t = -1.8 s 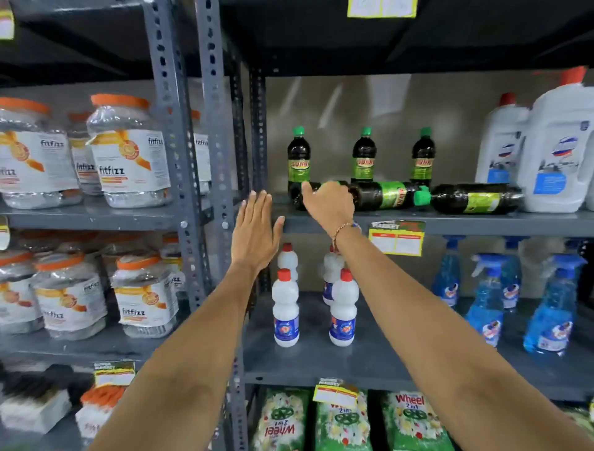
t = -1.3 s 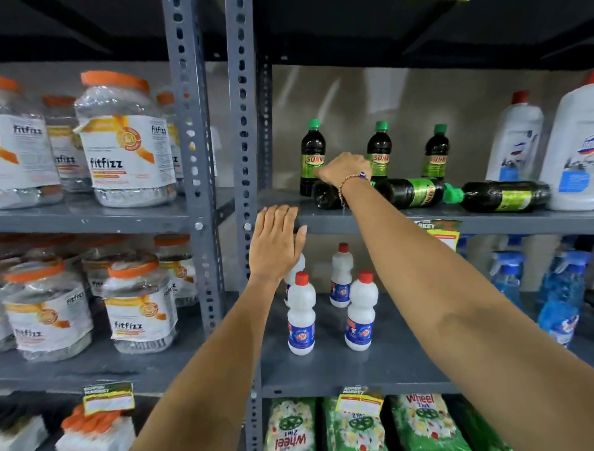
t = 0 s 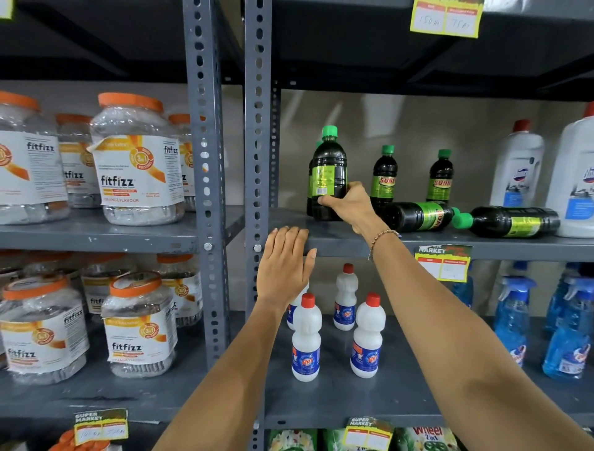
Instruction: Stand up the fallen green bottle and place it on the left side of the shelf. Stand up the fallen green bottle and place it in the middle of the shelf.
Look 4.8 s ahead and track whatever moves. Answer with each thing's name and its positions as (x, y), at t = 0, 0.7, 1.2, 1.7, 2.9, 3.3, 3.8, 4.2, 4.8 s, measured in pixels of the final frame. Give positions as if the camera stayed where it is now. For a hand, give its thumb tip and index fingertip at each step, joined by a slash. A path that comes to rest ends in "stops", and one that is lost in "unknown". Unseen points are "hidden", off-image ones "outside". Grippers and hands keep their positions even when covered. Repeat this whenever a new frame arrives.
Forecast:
dark Sunny bottle with green cap: (420, 217) (420, 217) (420, 217) (420, 217) (420, 217) (420, 217) (420, 217) (420, 217) (432, 216)
left hand: (310, 248)/(298, 231) (310, 248)/(298, 233) (310, 248)/(298, 233) (310, 248)/(298, 233) (312, 248)/(300, 235) (322, 202)/(304, 177) (329, 212)/(320, 206) (331, 215)/(317, 207) (338, 198)/(330, 193)
right hand: (317, 200)/(333, 194) (318, 219)/(337, 202) (317, 216)/(334, 201) (314, 218)/(330, 202) (311, 219)/(336, 205) (341, 211)/(346, 202) (339, 214)/(342, 204) (342, 217)/(344, 206) (392, 188)/(393, 213)

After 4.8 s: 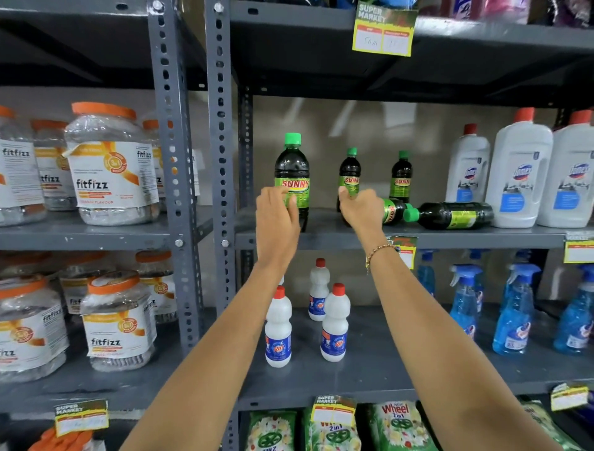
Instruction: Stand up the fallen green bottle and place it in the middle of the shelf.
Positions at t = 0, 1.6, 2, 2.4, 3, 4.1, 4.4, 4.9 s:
dark Sunny bottle with green cap: (385, 211) (356, 211) (352, 192) (360, 186) stops
left hand: (292, 197)/(286, 192) (343, 239)/(331, 229) (342, 240)/(330, 230) (343, 241)/(331, 231) (342, 241)/(331, 231) (344, 241)/(331, 231) (343, 233)/(334, 232) (363, 215)/(355, 205)
right hand: (344, 187)/(346, 209) (353, 207)/(359, 203) (347, 188)/(364, 192) (352, 198)/(371, 193) (352, 212)/(373, 199) (351, 217)/(372, 202) (357, 214)/(376, 202) (368, 211)/(367, 208)

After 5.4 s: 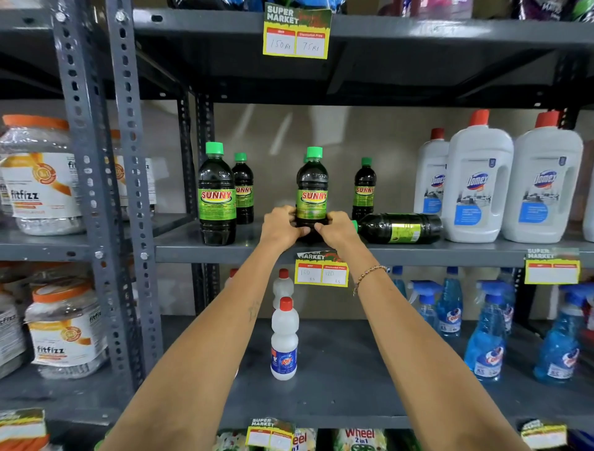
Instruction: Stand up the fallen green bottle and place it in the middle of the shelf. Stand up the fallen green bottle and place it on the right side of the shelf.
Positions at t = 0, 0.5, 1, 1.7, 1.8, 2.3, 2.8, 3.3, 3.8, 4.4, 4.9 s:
dark Sunny bottle with green cap: (398, 228) (398, 228) (398, 228) (391, 227) (391, 229) (390, 216) (386, 198) stops
left hand: (307, 232)/(298, 214) (309, 235)/(299, 216) (307, 225)/(295, 213) (371, 257)/(357, 246) stops
right hand: (317, 225)/(318, 224) (320, 228)/(320, 223) (328, 227)/(328, 220) (392, 238)/(386, 210) (393, 243)/(384, 210) (386, 228)/(386, 200) (369, 208)/(394, 193) (369, 221)/(393, 205) (367, 229)/(393, 214) (367, 231)/(388, 216) (365, 229)/(395, 214)

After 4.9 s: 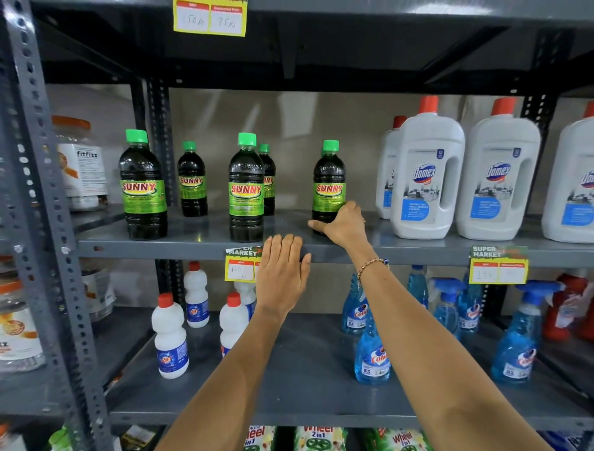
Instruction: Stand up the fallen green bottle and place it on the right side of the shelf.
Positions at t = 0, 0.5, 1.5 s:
left hand: (305, 253)/(294, 242) (321, 224)/(306, 197) (327, 234)/(312, 212)
right hand: (308, 223)/(345, 208) (333, 220)/(341, 214) (337, 227)/(339, 221)

